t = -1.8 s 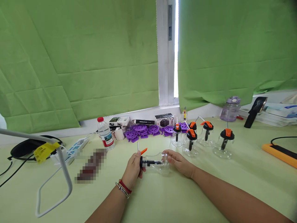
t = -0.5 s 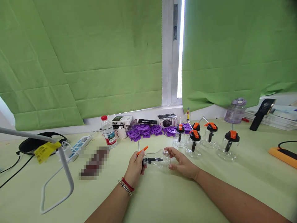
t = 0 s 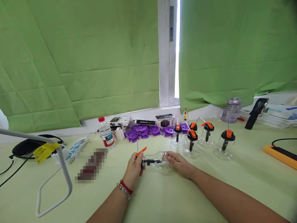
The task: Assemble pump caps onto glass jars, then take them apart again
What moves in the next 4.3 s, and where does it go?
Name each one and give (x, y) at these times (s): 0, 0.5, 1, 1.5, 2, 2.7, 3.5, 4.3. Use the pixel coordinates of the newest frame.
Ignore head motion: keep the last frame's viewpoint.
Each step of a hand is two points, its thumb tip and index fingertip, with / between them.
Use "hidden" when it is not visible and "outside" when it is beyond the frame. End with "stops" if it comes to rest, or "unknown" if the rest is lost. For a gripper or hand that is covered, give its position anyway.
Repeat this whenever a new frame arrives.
right hand: (168, 157)/(161, 159) (166, 170)/(162, 149) (167, 162)/(161, 155) (169, 153)/(162, 156) (168, 158)/(163, 146) (164, 176)/(161, 154) (169, 160)/(163, 152) (166, 172)/(162, 150)

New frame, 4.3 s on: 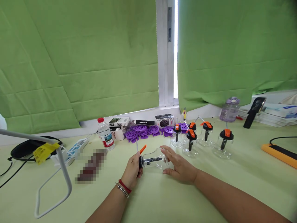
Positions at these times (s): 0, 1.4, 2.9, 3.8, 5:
right hand: (165, 171)/(161, 150) (167, 153)/(163, 160) (168, 154)/(163, 157) (165, 176)/(158, 160) (165, 175)/(160, 153)

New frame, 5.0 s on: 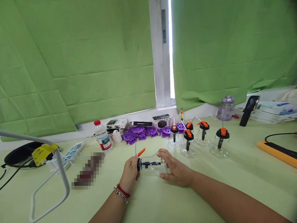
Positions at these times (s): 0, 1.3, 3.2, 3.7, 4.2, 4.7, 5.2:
clear glass jar: (156, 164) (150, 158) (144, 153) (144, 154) (144, 159) (137, 163) (135, 164)
black and orange pump cap: (139, 164) (148, 145) (144, 142) (156, 148) (158, 156) (151, 162) (148, 162)
left hand: (139, 153)/(139, 165) (151, 164)/(148, 152) (154, 157)/(144, 149) (151, 157)/(148, 147) (150, 164)/(152, 153) (140, 169)/(143, 156) (138, 170)/(141, 158)
right hand: (162, 176)/(158, 155) (154, 171)/(156, 152) (156, 154)/(152, 155) (157, 144)/(156, 148) (167, 138)/(166, 146) (160, 146)/(161, 150) (159, 147)/(161, 151)

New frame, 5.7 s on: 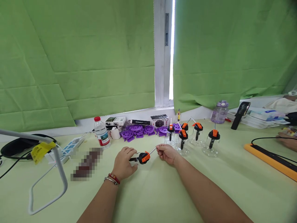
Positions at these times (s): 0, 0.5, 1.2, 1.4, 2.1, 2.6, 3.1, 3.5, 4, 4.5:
clear glass jar: (132, 159) (132, 160) (130, 154) (129, 156) (134, 155) (137, 163) (134, 156) (135, 160) (135, 158) (135, 157)
black and orange pump cap: (144, 158) (145, 160) (133, 145) (131, 144) (146, 147) (148, 158) (148, 153) stops
left hand: (135, 164)/(138, 154) (135, 166)/(139, 155) (135, 157)/(131, 149) (136, 155)/(132, 149) (136, 158)/(136, 147) (141, 170)/(141, 159) (137, 162)/(137, 151) stops
right hand: (156, 145)/(158, 149) (155, 146)/(157, 149) (151, 150)/(152, 151) (148, 149)/(150, 149) (138, 145)/(144, 149) (150, 161)/(141, 157) (144, 156)/(146, 156) (153, 153)/(146, 144) (147, 159)/(142, 155) (145, 156)/(145, 155)

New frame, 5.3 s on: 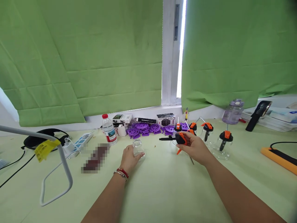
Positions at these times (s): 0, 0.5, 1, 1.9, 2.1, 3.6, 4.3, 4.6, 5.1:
clear glass jar: (138, 149) (142, 139) (156, 134) (159, 135) stops
black and orange pump cap: (181, 139) (182, 138) (178, 142) (144, 151) (143, 150) (146, 161) (131, 153) (130, 153) (137, 151)
left hand: (142, 152)/(136, 147) (145, 142)/(139, 139) (155, 137)/(154, 134) (144, 150)/(144, 148) (144, 154)/(143, 145) (147, 164)/(149, 163) (137, 150)/(134, 145) (139, 155)/(132, 142) (151, 166)/(137, 144)
right hand: (177, 145)/(177, 135) (180, 144)/(179, 134) (176, 148)/(174, 139) (150, 155)/(146, 156) (148, 153)/(144, 151) (149, 158)/(143, 153) (146, 160)/(148, 169) (149, 156)/(149, 167) (149, 156)/(153, 166)

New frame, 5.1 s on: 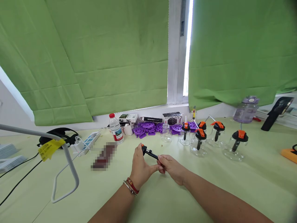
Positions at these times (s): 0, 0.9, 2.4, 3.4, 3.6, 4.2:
left hand: (159, 165)/(144, 143) (160, 169)/(147, 148) (155, 162)/(147, 151) stops
right hand: (157, 156)/(162, 166) (154, 158)/(159, 169) (154, 160)/(149, 154) stops

